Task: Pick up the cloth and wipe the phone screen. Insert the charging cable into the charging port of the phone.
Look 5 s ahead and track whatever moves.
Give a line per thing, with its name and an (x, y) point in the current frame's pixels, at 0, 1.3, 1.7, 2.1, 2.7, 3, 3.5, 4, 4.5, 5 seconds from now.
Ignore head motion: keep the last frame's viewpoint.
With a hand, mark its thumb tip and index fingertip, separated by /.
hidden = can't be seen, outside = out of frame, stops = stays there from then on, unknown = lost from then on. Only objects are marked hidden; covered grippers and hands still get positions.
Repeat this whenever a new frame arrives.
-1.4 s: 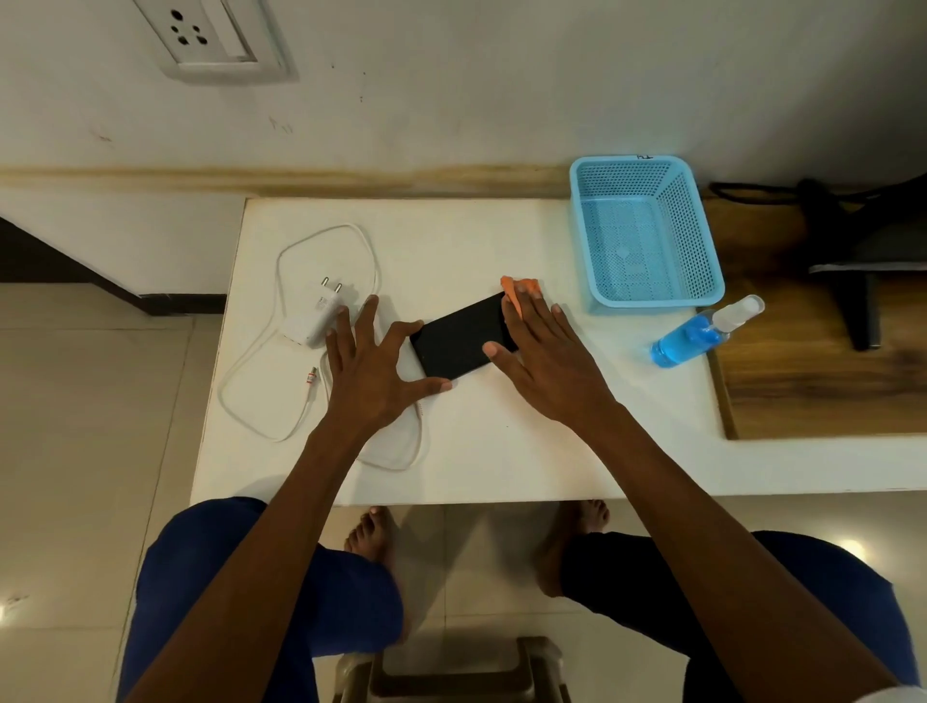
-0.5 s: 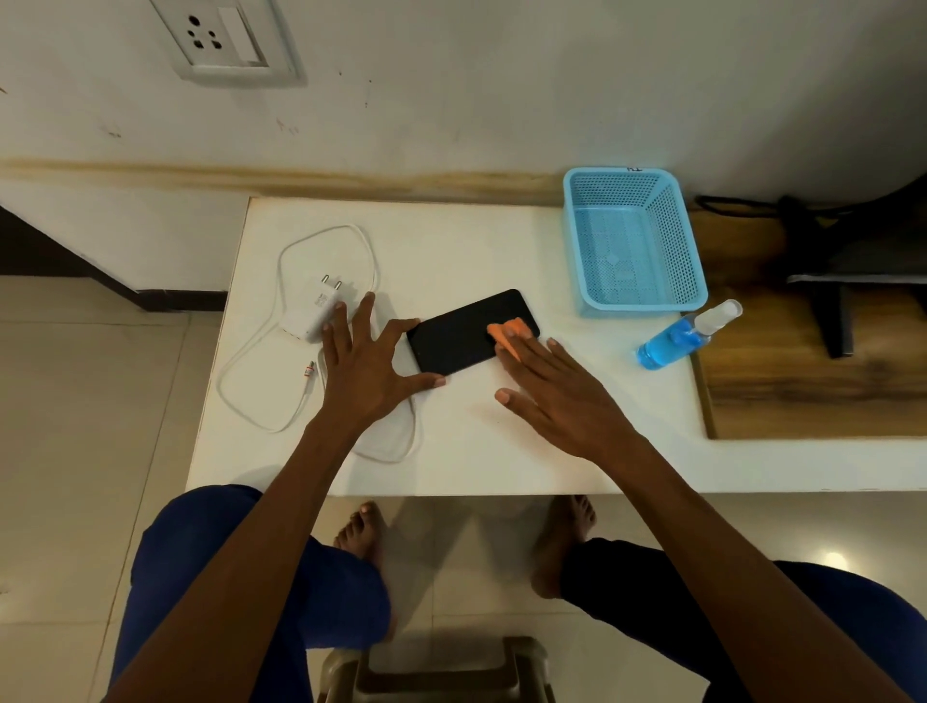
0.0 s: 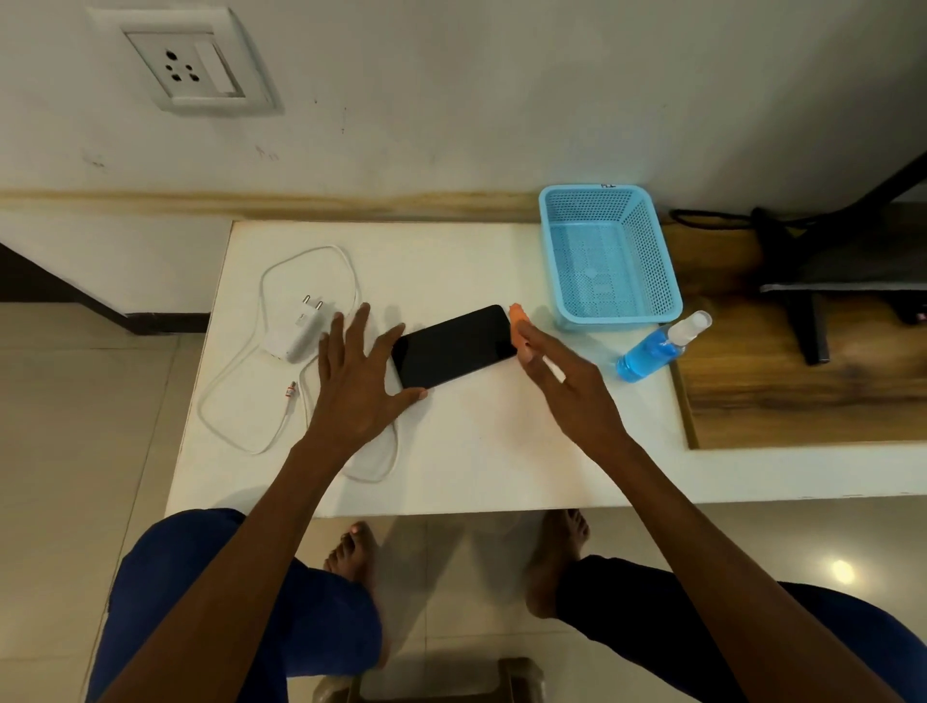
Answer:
orange cloth: (519, 326) (608, 269) (587, 296) stops
black smartphone: (453, 346) (437, 344) (437, 344) (437, 344) (444, 351) (441, 344) (420, 346) (432, 351) stops
white charging cable: (281, 261) (281, 261) (281, 261) (281, 261) (281, 261) (281, 261) (281, 261) (315, 445) (345, 361) (305, 347)
left hand: (424, 384)/(398, 328) (497, 333)/(507, 331) (500, 331)/(510, 329) (476, 327)/(487, 323) (321, 375)/(332, 366) (325, 383)/(328, 385) (302, 373)/(307, 376) (292, 369)/(303, 370) (352, 345)/(374, 354) (331, 335)/(360, 338)
right hand: (523, 346)/(513, 312) (613, 258)/(608, 249) (611, 289)/(603, 285) (595, 233)/(584, 238) (481, 374)/(466, 294) (460, 376)/(475, 299) (418, 364)/(447, 346) (404, 428)/(421, 425) (477, 381)/(496, 360) (432, 405)/(496, 368)

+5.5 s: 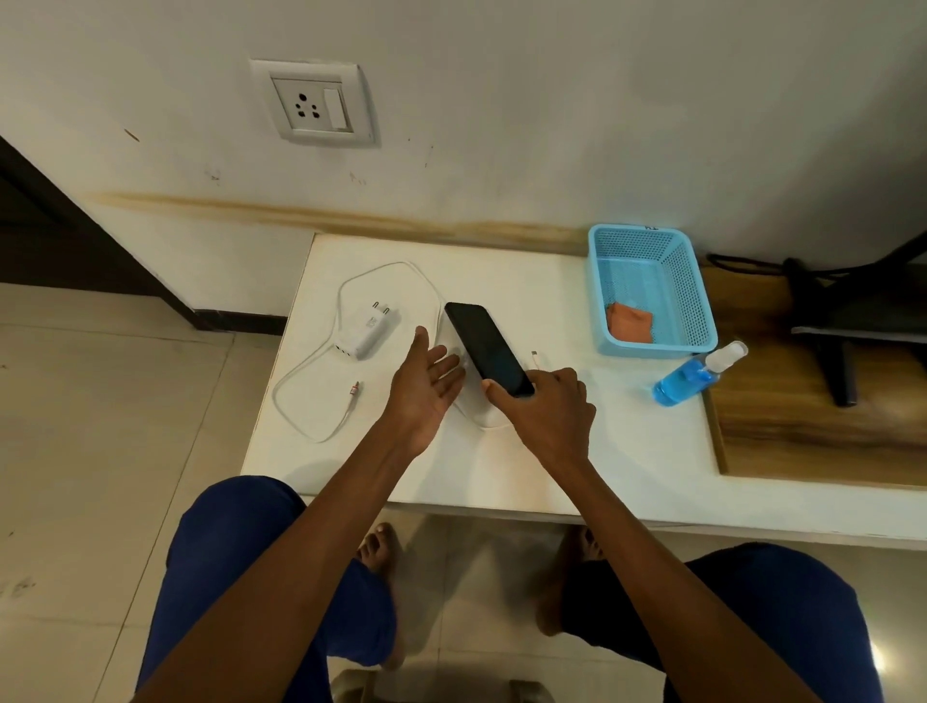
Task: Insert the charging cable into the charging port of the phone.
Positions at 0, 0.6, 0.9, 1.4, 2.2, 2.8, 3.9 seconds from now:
black smartphone: (488, 351) (412, 363) (397, 347) (352, 329) (342, 324) (346, 322) (350, 320)
white charging cable: (440, 304) (440, 304) (440, 304) (431, 385) (431, 362) (446, 348) (438, 341)
left hand: (427, 332)/(449, 351) (337, 327)/(428, 305) (331, 313)/(425, 291) (282, 303)/(370, 270) (273, 308)/(346, 264) (278, 307)/(351, 268) (284, 300)/(355, 263)
right hand: (488, 381)/(526, 379) (430, 409)/(468, 369) (426, 397)/(457, 353) (469, 348)/(471, 329) (430, 351)/(435, 350) (434, 355)/(438, 354) (418, 356)/(431, 346)

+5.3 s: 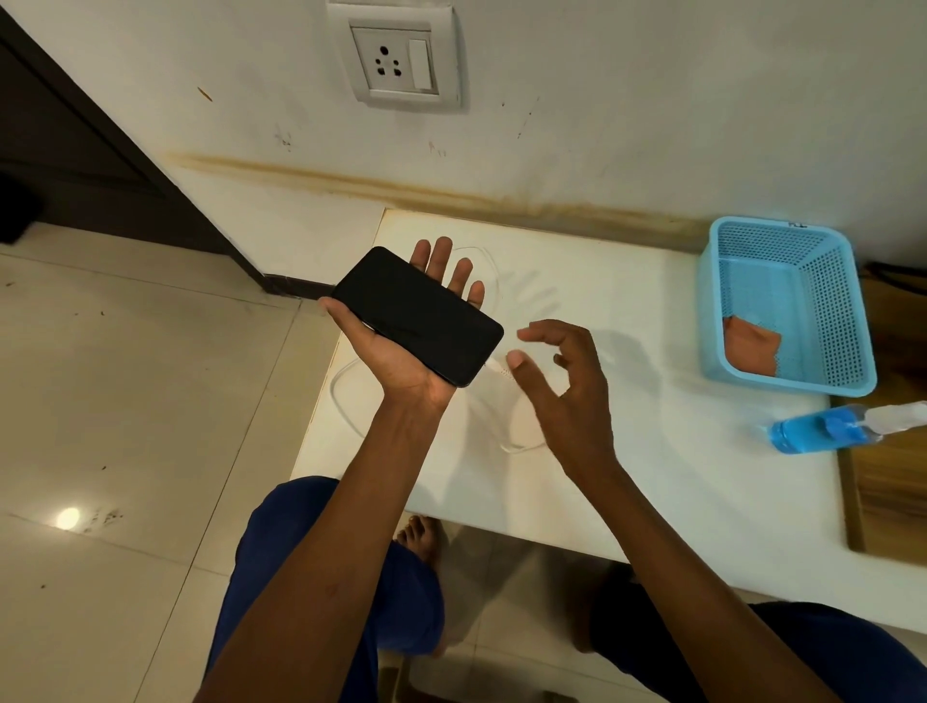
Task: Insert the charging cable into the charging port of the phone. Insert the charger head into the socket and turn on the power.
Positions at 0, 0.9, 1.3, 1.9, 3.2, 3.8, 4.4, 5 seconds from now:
black smartphone: (417, 316) (492, 338) (550, 326) (551, 340) stops
white charging cable: (514, 446) (493, 474) (483, 465) (483, 468) (427, 383) (427, 383) (427, 383) (381, 433)
white charger head: hidden hidden (434, 325) (434, 325) (434, 325) (419, 327) (396, 287) (306, 297)
left hand: (345, 290)/(431, 250) (427, 282)/(486, 300) (484, 300)/(523, 334) (494, 309)/(520, 344) (479, 301)/(508, 331) (417, 330)/(408, 310) (396, 279)/(387, 272) (291, 285)/(313, 291)
right hand: (511, 353)/(519, 335) (542, 346)/(524, 332) (586, 341)/(579, 330) (586, 359)/(580, 346) (643, 317)/(596, 342) (487, 364)/(480, 363) (473, 381)/(464, 371) (412, 412)/(407, 403)

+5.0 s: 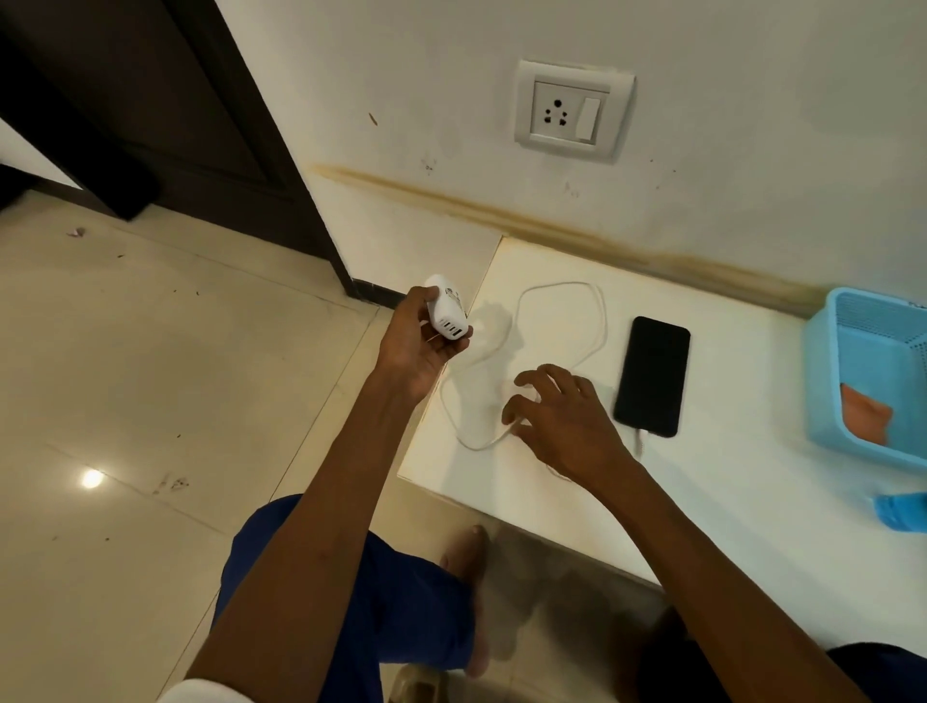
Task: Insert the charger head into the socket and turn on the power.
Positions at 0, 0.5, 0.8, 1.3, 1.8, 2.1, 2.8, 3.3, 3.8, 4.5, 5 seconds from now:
white charging cable: (491, 442) (477, 390) (490, 381) (457, 322) (456, 336) (456, 335) (459, 329) (467, 372) (483, 384) (538, 363) (533, 353)
white charger head: (446, 307) (436, 305) (437, 296) (431, 293) (426, 292) (426, 290) (436, 285) (446, 291) (505, 276) (546, 179) (542, 155)
left hand: (441, 295)/(446, 303) (431, 283)/(436, 297) (426, 274)/(435, 295) (414, 272)/(427, 291) (412, 270)/(423, 288) (415, 272)/(424, 287) (434, 271)/(423, 280) (456, 275)/(426, 271) (439, 241)/(493, 255) (410, 205)/(470, 202) (412, 209)/(473, 200)
right hand: (519, 427)/(515, 419) (500, 387)/(495, 375) (503, 342)/(488, 331) (467, 318)/(467, 318) (456, 323)/(464, 323) (462, 325)/(468, 323) (467, 317)/(475, 322) (489, 318)/(482, 298) (511, 299)/(514, 281) (546, 189)/(545, 207) (544, 162)/(547, 177)

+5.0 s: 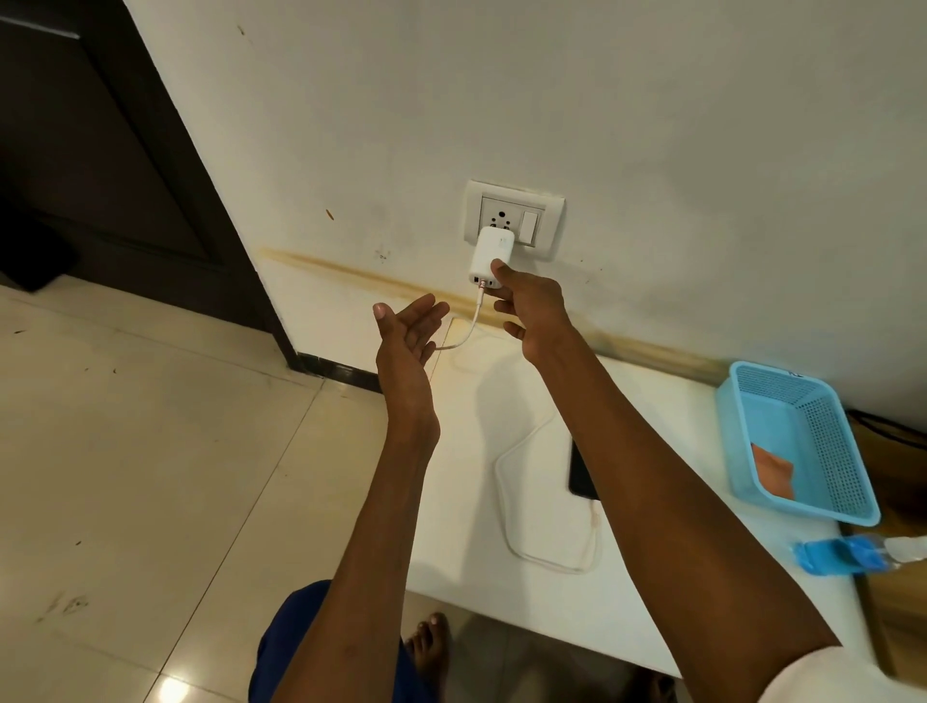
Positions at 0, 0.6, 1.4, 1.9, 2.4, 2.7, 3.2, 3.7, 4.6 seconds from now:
black smartphone: (581, 473) (581, 473) (581, 473) (581, 473) (618, 453) (619, 459) (600, 460) (562, 437) (553, 418)
white charging cable: (504, 451) (508, 452) (564, 412) (564, 412) (580, 421) (578, 423) (543, 388) (488, 353) (528, 333)
left hand: (378, 310)/(434, 299) (366, 310)/(426, 309) (467, 349)/(483, 361) (518, 380)/(520, 393) (538, 465)/(537, 458) (520, 450)/(526, 445) (475, 425)/(458, 395) (448, 429)/(438, 394) (469, 432)/(453, 391)
right hand: (494, 264)/(497, 276) (496, 253)/(501, 263) (532, 236)/(542, 266) (589, 345)/(572, 340) (633, 423)/(580, 385) (638, 434)/(602, 392) (623, 480)/(626, 428) (576, 467)/(600, 425) (566, 377)/(552, 347)

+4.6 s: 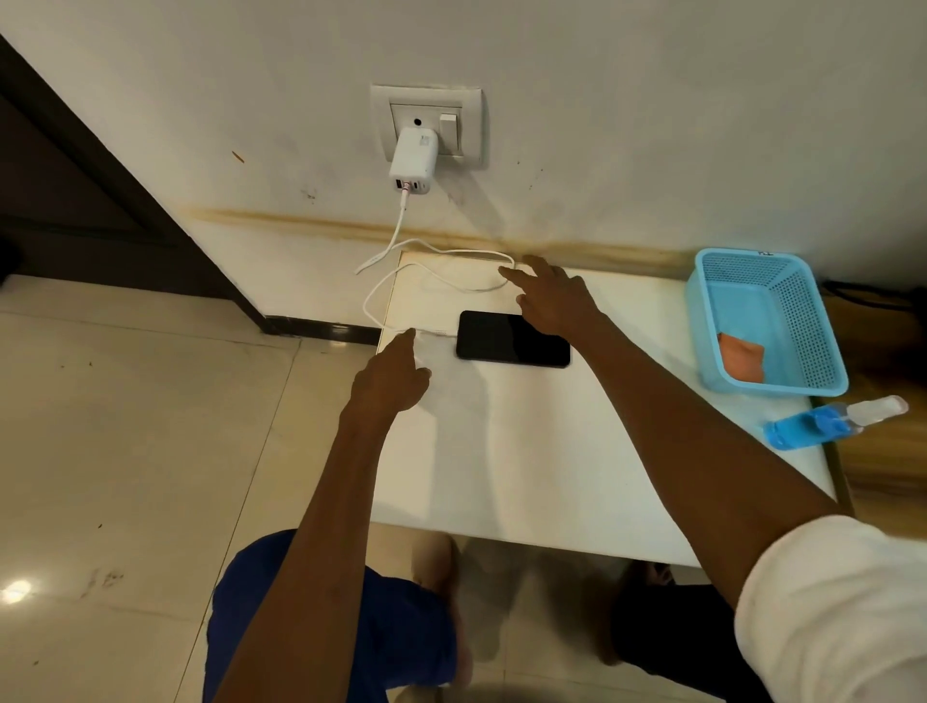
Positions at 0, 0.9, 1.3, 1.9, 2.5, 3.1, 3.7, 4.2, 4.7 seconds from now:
black smartphone: (511, 339) (511, 339) (511, 339) (513, 338) (507, 330) (503, 322) stops
white charging cable: (452, 252) (498, 272) (500, 272) (502, 274) (501, 267) (501, 261) (502, 260) (488, 256) (465, 253)
left hand: (427, 367)/(407, 329) (458, 376)/(442, 335) (463, 378)/(447, 342) (470, 380)/(450, 344) (474, 380)/(448, 338) (475, 368)/(452, 332) (471, 366)/(451, 331) (417, 318)/(400, 285) (413, 327)/(404, 296)
right hand: (523, 295)/(506, 265) (596, 325)/(577, 307) (586, 325)/(578, 308) (555, 373)/(573, 318) (548, 358)/(559, 304) (544, 353)/(559, 301) (545, 353)/(563, 296) (532, 293)/(522, 276) (519, 279)/(510, 279)

